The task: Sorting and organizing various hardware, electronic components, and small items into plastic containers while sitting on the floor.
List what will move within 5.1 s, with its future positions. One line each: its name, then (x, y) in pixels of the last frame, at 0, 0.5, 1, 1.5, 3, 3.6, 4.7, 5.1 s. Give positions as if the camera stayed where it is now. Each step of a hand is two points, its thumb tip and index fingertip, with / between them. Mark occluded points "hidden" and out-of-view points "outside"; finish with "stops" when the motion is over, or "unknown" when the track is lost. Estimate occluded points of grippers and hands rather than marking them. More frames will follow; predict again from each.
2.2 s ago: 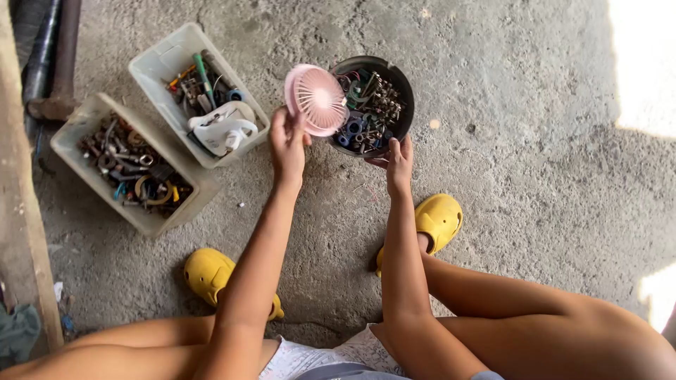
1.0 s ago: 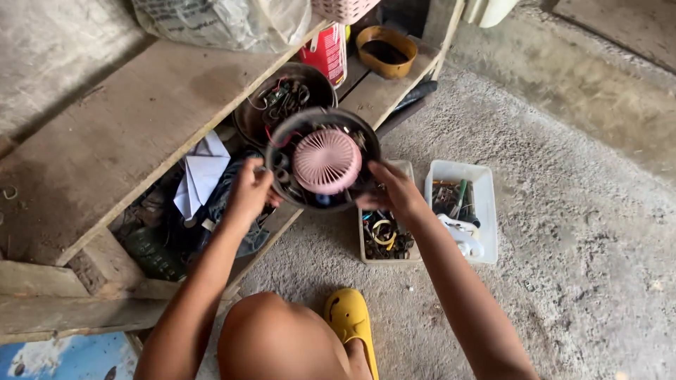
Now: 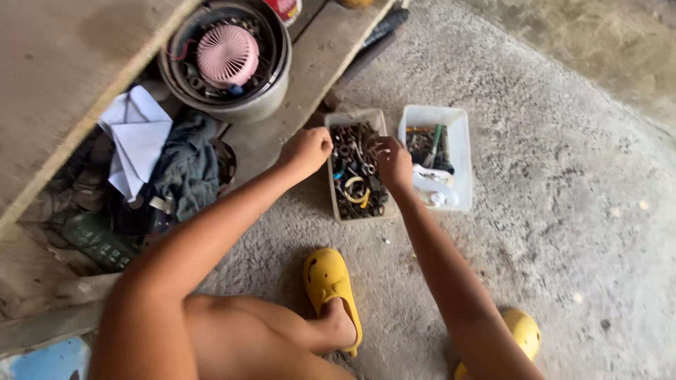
dirty plastic tub of rusty hardware: (358, 167) (365, 155) (381, 182) (390, 190) (384, 139) stops
clear white plastic tub: (435, 157) (435, 157) (435, 157) (435, 157) (482, 139) (484, 182) (621, 195) (638, 255)
white plastic device with black edge: (434, 186) (434, 186) (434, 186) (434, 186) (449, 157) (457, 211) (538, 273) (538, 273)
green-handled tool: (434, 144) (434, 144) (434, 144) (434, 144) (463, 128) hidden hidden hidden
left hand: (328, 142)/(325, 142) (340, 163)/(335, 167) (357, 191)/(349, 195) (363, 192)/(355, 194) (416, 152)/(420, 133) (449, 217)/(460, 204) (538, 206)/(557, 194) (528, 235)/(525, 223)
right hand: (384, 152)/(379, 139) (398, 187)/(402, 184) (420, 206)/(422, 200) (428, 216)/(428, 213) (472, 213)/(472, 203) (405, 222)/(408, 212) (516, 218)/(505, 205) (566, 282)/(584, 275)

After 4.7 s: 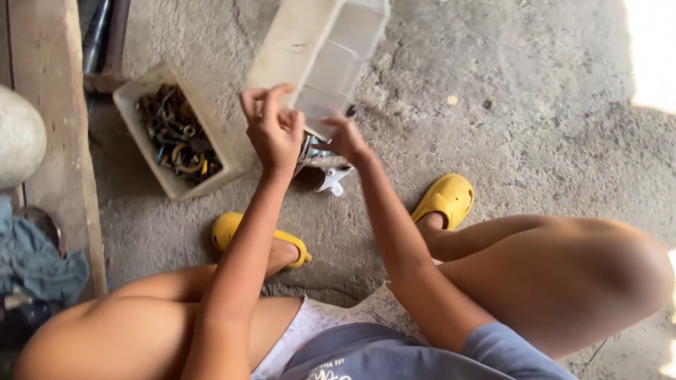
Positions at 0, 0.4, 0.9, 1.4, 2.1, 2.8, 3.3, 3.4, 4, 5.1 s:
clear white plastic tub: (319, 58) (407, 85) (396, 129) (399, 142) stops
white plastic device with black edge: (334, 179) (334, 179) (329, 188) (384, 128) (395, 125) stops
coil of clear tubing: hidden (287, 148) (287, 148) (287, 148) (313, 155) (298, 126) (319, 110) (346, 89) (424, 154) (384, 175)
left hand: (295, 113)/(293, 92) (346, 126)/(338, 114) (334, 180)/(331, 161) (363, 113)/(357, 108) (315, 121)/(314, 122) (292, 145)/(286, 151) (309, 87)/(307, 108) (317, 69)/(324, 95) (394, 156)/(392, 151) (316, 146)/(312, 145)
right hand: (323, 119)/(315, 110) (411, 136)/(429, 113) (406, 178)/(422, 163) (411, 136)/(424, 122) (381, 130)/(404, 121) (367, 117)/(367, 102) (340, 116)/(339, 97) (375, 101)/(363, 98) (449, 139)/(445, 139) (335, 169)/(334, 168)

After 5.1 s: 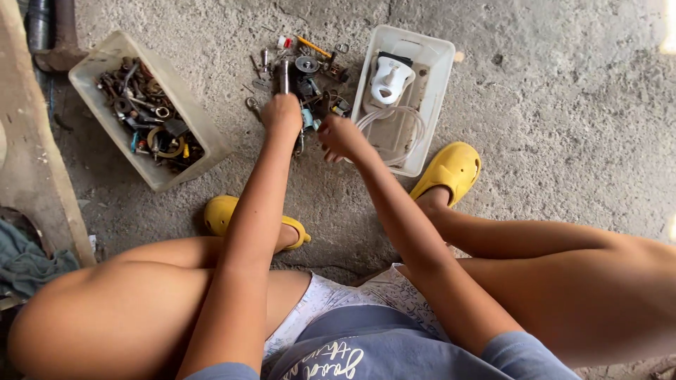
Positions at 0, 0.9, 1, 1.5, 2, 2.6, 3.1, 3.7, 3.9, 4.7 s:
coil of black cable: hidden (368, 103) (377, 114) (371, 131) (380, 138) stops
spark plug: hidden hidden hidden (270, 133) hidden hidden (261, 128) (308, 109) (315, 109) (327, 91)
left hand: (302, 110)/(298, 109) (352, 107)/(352, 97) (370, 117)/(370, 111) (372, 141)/(373, 141) (307, 101)/(302, 103) (282, 141)/(285, 124) (253, 120)/(259, 123) (237, 107)/(236, 112) (258, 117)/(248, 122) (277, 96)/(268, 91)
right hand: (322, 135)/(323, 135) (398, 95)/(394, 93) (407, 105)/(401, 104) (399, 131)/(399, 132) (334, 129)/(330, 131) (313, 136)/(299, 115) (301, 125)/(299, 121) (298, 103)/(294, 103) (309, 104)/(307, 95) (334, 87)/(319, 77)

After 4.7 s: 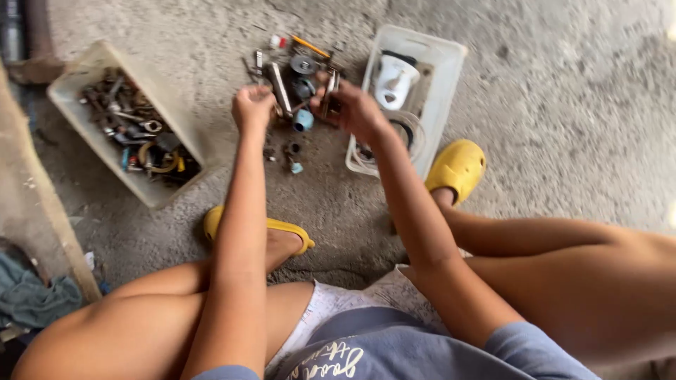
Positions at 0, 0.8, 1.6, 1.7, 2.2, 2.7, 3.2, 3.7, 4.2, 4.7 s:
spark plug: (332, 91) (458, 68) (424, 79) (426, 80) (433, 87) stops
blue pipe fitting: (303, 120) (303, 120) (303, 120) (301, 118) (291, 109) (344, 93) (381, 127) (397, 137) stops
black plastic part: hidden (303, 88) (303, 88) (303, 88) (303, 88) (303, 88) (303, 88) (303, 88) (303, 88) (294, 99)
left hand: (277, 96)/(268, 91) (425, 75)/(422, 70) (371, 68)/(368, 58) (322, 76)/(318, 65) (295, 112)/(282, 105) (336, 99)/(327, 83) (372, 137)/(382, 113) (367, 110)/(368, 104) (311, 112)/(285, 102) (301, 107)/(283, 111)
right hand: (340, 87)/(323, 77) (467, 63)/(461, 50) (434, 68)/(435, 57) (423, 66)/(422, 58) (322, 88)/(323, 88) (404, 110)/(404, 109) (407, 131)/(411, 132) (398, 113)/(400, 122) (322, 163)/(325, 165) (330, 136)/(329, 139)

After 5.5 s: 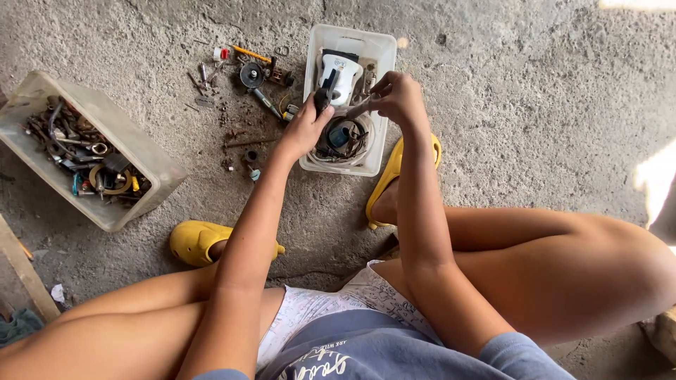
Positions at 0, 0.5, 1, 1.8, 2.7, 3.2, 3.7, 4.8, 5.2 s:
shiny metal tube: (361, 108) (368, 111) (384, 157) (373, 179) stops
black plastic part: (324, 95) (325, 98) (334, 102) (361, 140) hidden hidden (364, 162) stops
yellow pencil: (251, 54) (251, 54) (251, 54) (251, 54) (251, 54) (255, 69) (299, 49) (366, 78) (366, 78)
round disc wired to green circuit board: (251, 75) (251, 75) (251, 75) (251, 75) (251, 75) (254, 79) (261, 56) (344, 145) (336, 159)
left hand: (331, 104)/(327, 94) (332, 107)/(323, 92) (338, 113)/(327, 95) (357, 152)/(349, 133) (261, 92)/(257, 76) (253, 88)/(245, 84) (251, 60)/(243, 48) (352, 144)/(336, 127) (328, 137)/(319, 125)
right hand: (365, 101)/(375, 91) (366, 107)/(382, 100) (381, 154)/(383, 146) (383, 123)/(380, 122) (276, 89)/(274, 59) (285, 86)/(285, 66) (311, 72)/(313, 69) (355, 139)/(348, 137) (352, 153)/(346, 140)

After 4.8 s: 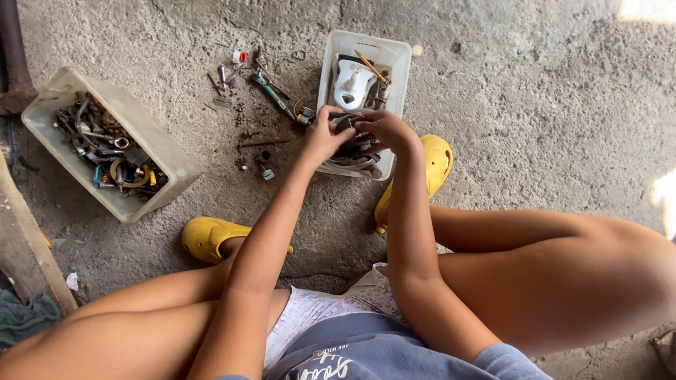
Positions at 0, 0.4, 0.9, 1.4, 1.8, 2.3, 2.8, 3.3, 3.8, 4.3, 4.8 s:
clear white plastic tub: (362, 104) (362, 104) (362, 104) (362, 104) (357, 101) (360, 101) (372, 99) (371, 97) (378, 109) stops
round disc wired to green circuit board: (345, 126) (336, 139) stops
green-handled tool: (274, 95) (274, 95) (274, 95) (268, 86) (345, 94) (386, 84) stops
small motor with yellow and blue parts: (305, 116) (305, 116) (305, 116) (305, 116) (305, 116) (305, 116) (300, 112) (370, 113) (364, 129) stops
left hand: (354, 127)/(339, 111) (331, 120)/(323, 108) (288, 106)/(275, 112) (286, 102)/(275, 111) (341, 107)/(335, 107) (287, 82)/(286, 79) (302, 117)/(300, 104) (378, 120)/(373, 107) (259, 89)/(258, 90) (220, 97)/(216, 101) (231, 99)/(222, 92)
right hand: (357, 123)/(351, 122) (354, 137)/(349, 126) (332, 123)/(329, 116) (398, 92)/(399, 91) (399, 90)/(399, 91) (392, 99)/(401, 88) (407, 92)/(414, 82) (406, 94)/(415, 84) (318, 96)/(315, 82) (282, 107)/(284, 99) (290, 88)/(297, 83)

